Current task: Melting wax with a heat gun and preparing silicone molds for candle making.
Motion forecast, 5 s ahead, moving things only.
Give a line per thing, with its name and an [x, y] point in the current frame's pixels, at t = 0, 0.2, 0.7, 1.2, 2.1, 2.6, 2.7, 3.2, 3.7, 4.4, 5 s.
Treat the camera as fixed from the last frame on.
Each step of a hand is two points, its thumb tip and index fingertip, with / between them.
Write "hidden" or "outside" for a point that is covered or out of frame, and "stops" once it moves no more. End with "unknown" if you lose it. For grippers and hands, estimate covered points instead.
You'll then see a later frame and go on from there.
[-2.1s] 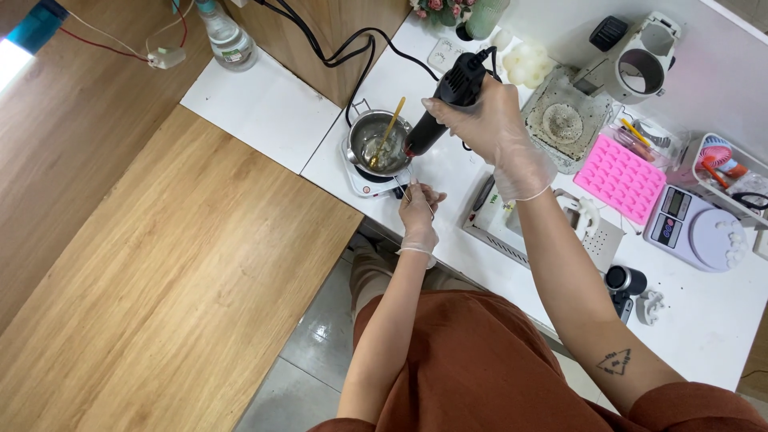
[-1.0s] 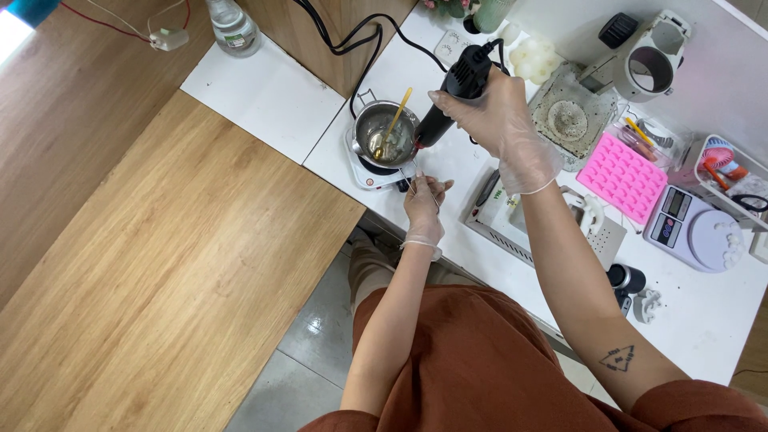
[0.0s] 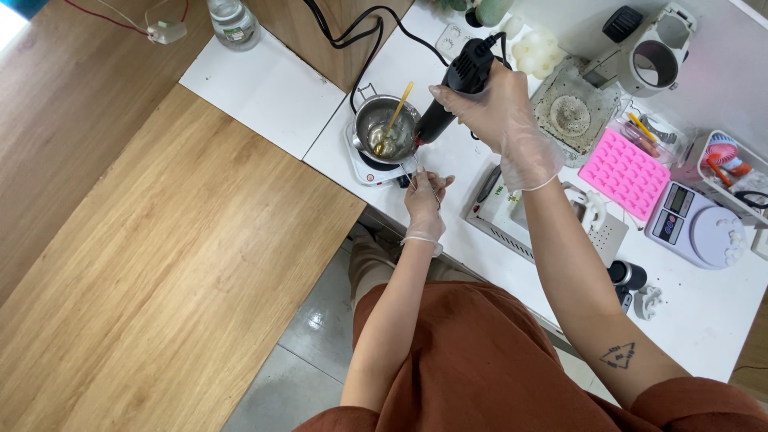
black heat gun with red nozzle: [454, 90] [454, 89] [452, 88] [449, 90] [446, 93] [440, 74] [437, 74] [449, 65] [490, 65] [513, 76] [511, 79]
left hand: [420, 165]/[434, 178] [419, 166]/[434, 178] [420, 167]/[433, 177] [422, 167]/[435, 177] [423, 167]/[436, 177] [423, 167]/[436, 178] [423, 166]/[435, 179] [424, 166]/[436, 178] [420, 170]/[427, 179] [438, 96]/[420, 81] [385, 99]/[382, 106]
right hand: [435, 92]/[468, 84] [435, 92]/[467, 86] [433, 92]/[464, 85] [429, 96]/[464, 85] [429, 95]/[462, 85] [420, 86]/[450, 70] [415, 86]/[448, 67] [427, 76]/[457, 59] [481, 55]/[498, 55] [539, 43]/[530, 61] [537, 39]/[523, 62]

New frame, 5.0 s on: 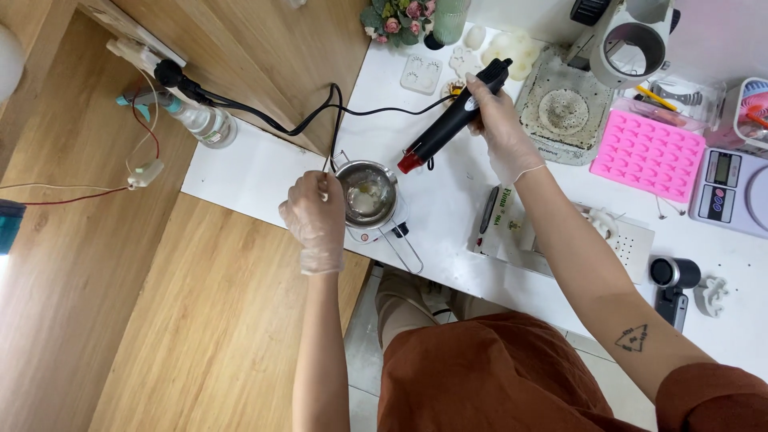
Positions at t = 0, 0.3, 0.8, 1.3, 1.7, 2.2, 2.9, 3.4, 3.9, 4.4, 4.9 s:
black heat gun with red nozzle: [454, 118] [446, 121] [445, 120] [448, 123] [447, 123] [443, 123] [442, 123] [453, 132] [458, 137] stops
long gold stirring spoon: [347, 191] [343, 203] [342, 207] [343, 213] [336, 205] stops
left hand: [330, 175]/[329, 181] [322, 196]/[320, 203] [319, 211]/[318, 221] [326, 221]/[318, 230] [333, 259]/[343, 254] [380, 243]/[406, 233] [388, 242]/[404, 237] [383, 243]/[392, 240] stops
right hand: [467, 76]/[463, 96] [462, 77]/[457, 99] [459, 78]/[452, 100] [462, 81]/[458, 103] [463, 80]/[456, 104] [460, 81]/[456, 104] [460, 82]/[455, 105] [474, 90]/[469, 112] [479, 97]/[476, 119] stops

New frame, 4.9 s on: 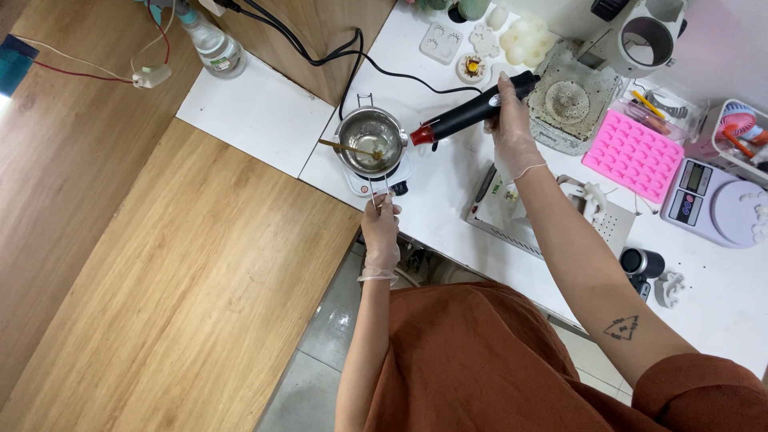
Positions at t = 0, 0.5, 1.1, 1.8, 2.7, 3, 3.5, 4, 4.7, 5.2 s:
black heat gun with red nozzle: [473, 110] [472, 108] [468, 81] [381, 87] [373, 96] stops
right hand: [503, 72]/[492, 95] [503, 71]/[493, 93] [484, 44]/[486, 48] [357, 105]/[386, 46] [349, 111]/[376, 52] [349, 113]/[376, 58] [356, 111]/[386, 50] [352, 113]/[380, 57] [353, 115]/[385, 53] [356, 112]/[382, 67]

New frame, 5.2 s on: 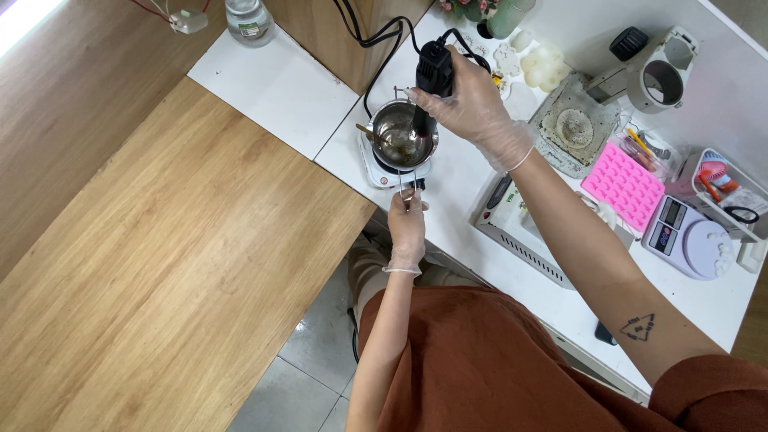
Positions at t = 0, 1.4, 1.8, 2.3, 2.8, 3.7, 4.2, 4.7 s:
black heat gun with red nozzle: [430, 88] [438, 89] [491, 101] [520, 123] [551, 126] [241, 138] [156, 218] [228, 194]
long gold stirring spoon: [378, 137] [378, 137] [378, 137] [378, 137] [378, 137] [378, 137] [378, 137] [362, 142]
left hand: [416, 196]/[417, 192] [419, 195]/[421, 194] [416, 197]/[416, 197] [503, 164]/[488, 102] [531, 162]/[525, 129] [249, 148]/[263, 113] [164, 224]/[175, 206] [228, 196]/[238, 184]
right hand: [408, 97]/[436, 61] [418, 100]/[443, 75] [495, 81]/[505, 80] [526, 106]/[529, 107] [602, 108]/[571, 98] [551, 195]/[528, 190] [460, 165]/[452, 156] [355, 138]/[359, 127]

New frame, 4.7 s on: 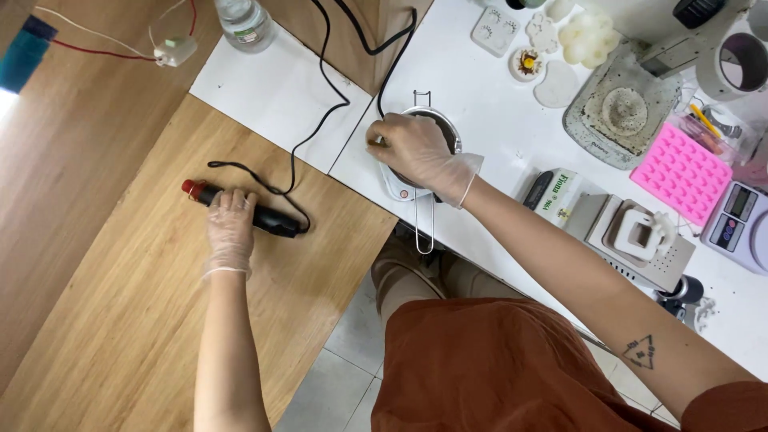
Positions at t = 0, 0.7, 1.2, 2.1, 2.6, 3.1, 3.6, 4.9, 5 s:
steel melting pot with wire handle: [424, 144] [424, 144] [424, 144] [408, 149] stops
long gold stirring spoon: [377, 144] [431, 132] [439, 137] [428, 132] [424, 145] [425, 141] [426, 146] [428, 136] [420, 154]
left hand: [243, 213]/[251, 198] [549, 300]/[445, 307] [474, 268]/[425, 276] [408, 221]/[427, 225] stops
right hand: [368, 152]/[372, 137] [444, 118]/[437, 128] [457, 123]/[449, 135] [442, 119]/[438, 131] stops

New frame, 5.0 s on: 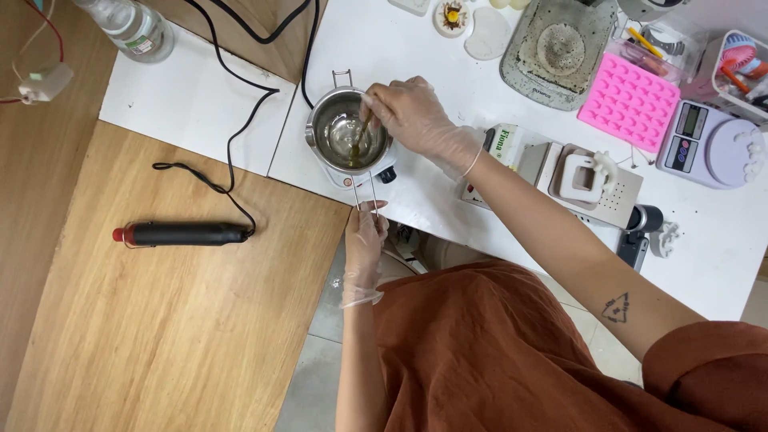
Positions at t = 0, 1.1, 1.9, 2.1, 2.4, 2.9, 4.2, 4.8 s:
steel melting pot with wire handle: [350, 130] [352, 129] [354, 130] [354, 130] [353, 129] [353, 126] [369, 120] [369, 120]
long gold stirring spoon: [362, 130] [359, 103] [365, 114] [360, 121] [361, 104] [382, 111] [396, 116] [510, 119]
left hand: [366, 204]/[385, 207] [365, 204]/[385, 206] [366, 203]/[387, 206] [367, 203]/[387, 206] [367, 203]/[387, 206] [365, 203]/[385, 206] [358, 216]/[347, 209] [336, 219]/[323, 205]
right hand: [370, 88]/[372, 105] [363, 88]/[368, 107] [364, 85]/[371, 101] [360, 86]/[367, 102] [355, 91]/[364, 110] [391, 89]/[390, 102] [438, 91]/[416, 107] [576, 101]/[538, 115]

